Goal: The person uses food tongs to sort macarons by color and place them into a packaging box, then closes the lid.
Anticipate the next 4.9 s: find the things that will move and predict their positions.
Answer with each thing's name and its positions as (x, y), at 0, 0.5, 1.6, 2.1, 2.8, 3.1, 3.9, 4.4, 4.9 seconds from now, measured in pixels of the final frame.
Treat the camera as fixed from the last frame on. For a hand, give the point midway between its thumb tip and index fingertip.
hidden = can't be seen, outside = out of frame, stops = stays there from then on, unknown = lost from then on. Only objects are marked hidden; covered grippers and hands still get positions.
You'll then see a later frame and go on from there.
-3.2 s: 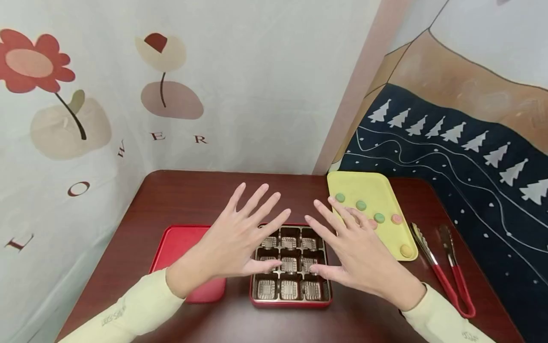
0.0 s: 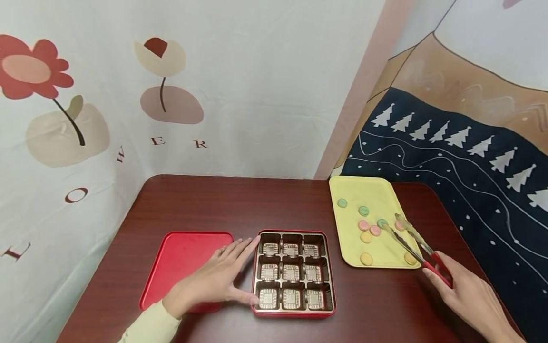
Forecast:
metal tongs with red handles: (426, 256) (409, 255) (395, 256) (368, 277) (356, 290) (355, 287) (399, 251) (406, 247) (408, 249)
pink macaron: (375, 230) (375, 230) (362, 230) (334, 255) (315, 270) stops
right hand: (424, 264) (410, 261) (394, 266) (366, 287) (354, 298) (355, 295) (400, 261) (409, 256) (406, 256)

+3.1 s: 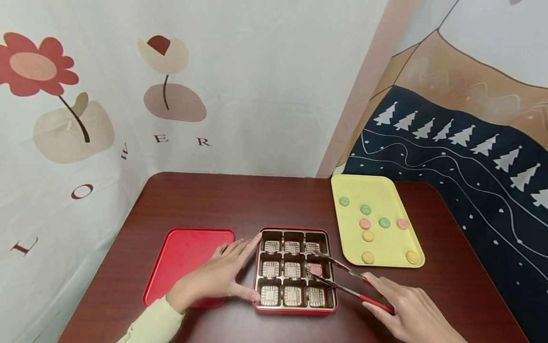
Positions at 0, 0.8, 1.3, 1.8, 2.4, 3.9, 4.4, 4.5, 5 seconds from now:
metal tongs with red handles: (355, 285) (401, 250) (408, 246) (410, 248) (414, 248) (347, 287) (333, 306) stops
green macaron: (384, 223) (384, 223) (384, 223) (384, 223) (391, 226) (311, 266) (298, 289) (297, 290) (293, 292)
right hand: (356, 293) (401, 260) (410, 255) (408, 255) (411, 256) (345, 298) (331, 317) stops

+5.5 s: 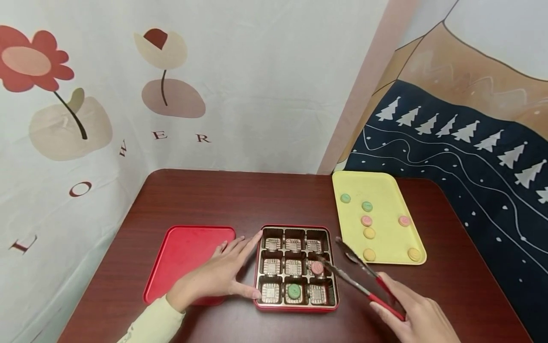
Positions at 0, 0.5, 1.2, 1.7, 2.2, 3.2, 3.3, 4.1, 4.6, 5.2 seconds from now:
metal tongs with red handles: (368, 283) (402, 277) (403, 281) (404, 282) (404, 278) (359, 255) (357, 255) (345, 259) (343, 258) (382, 257)
yellow macaron: (369, 254) (369, 254) (369, 254) (375, 252) (377, 248) (336, 231) (333, 231) (319, 238) (316, 243) (316, 243)
right hand: (367, 291) (399, 284) (403, 290) (401, 289) (400, 285) (357, 264) (355, 265) (342, 267) (343, 267) (380, 266)

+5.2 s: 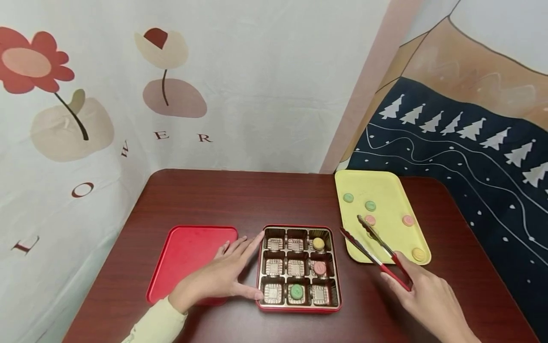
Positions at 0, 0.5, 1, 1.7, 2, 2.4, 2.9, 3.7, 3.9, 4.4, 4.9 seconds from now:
metal tongs with red handles: (385, 257) (399, 260) (400, 262) (404, 262) (398, 258) (369, 252) (332, 253) (327, 257) (325, 258) (340, 255) (386, 251)
yellow macaron: (372, 232) (372, 232) (372, 232) (379, 235) (374, 230) (344, 226) (305, 232) (298, 242) stops
right hand: (384, 267) (399, 267) (398, 269) (401, 268) (393, 267) (365, 261) (330, 261) (324, 263) (324, 265) (338, 262) (382, 260)

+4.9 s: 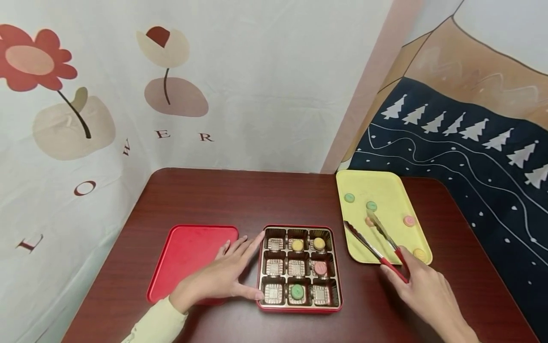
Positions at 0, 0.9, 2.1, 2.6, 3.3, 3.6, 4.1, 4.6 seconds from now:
metal tongs with red handles: (387, 252) (401, 253) (387, 257) (365, 266) (347, 282) (343, 285) stops
pink macaron: (370, 221) (370, 221) (352, 222) (325, 232) (304, 251) (300, 255) stops
right hand: (382, 261) (398, 261) (385, 267) (364, 276) (346, 292) (342, 294) (339, 297) (340, 300)

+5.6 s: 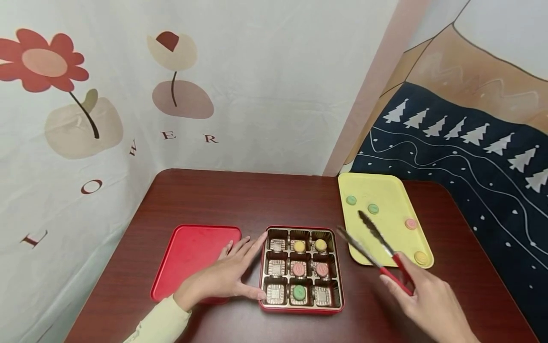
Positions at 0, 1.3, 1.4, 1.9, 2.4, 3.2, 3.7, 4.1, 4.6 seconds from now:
metal tongs with red handles: (384, 258) (432, 254) (434, 253) (435, 253) (431, 253) (430, 252) (427, 250) (414, 250) (389, 253)
pink macaron: (411, 224) (411, 224) (411, 224) (411, 224) (411, 224) (416, 227) (411, 225) (393, 221) (365, 223)
right hand: (382, 269) (434, 262) (434, 262) (435, 262) (433, 262) (430, 262) (428, 259) (413, 259) (388, 263)

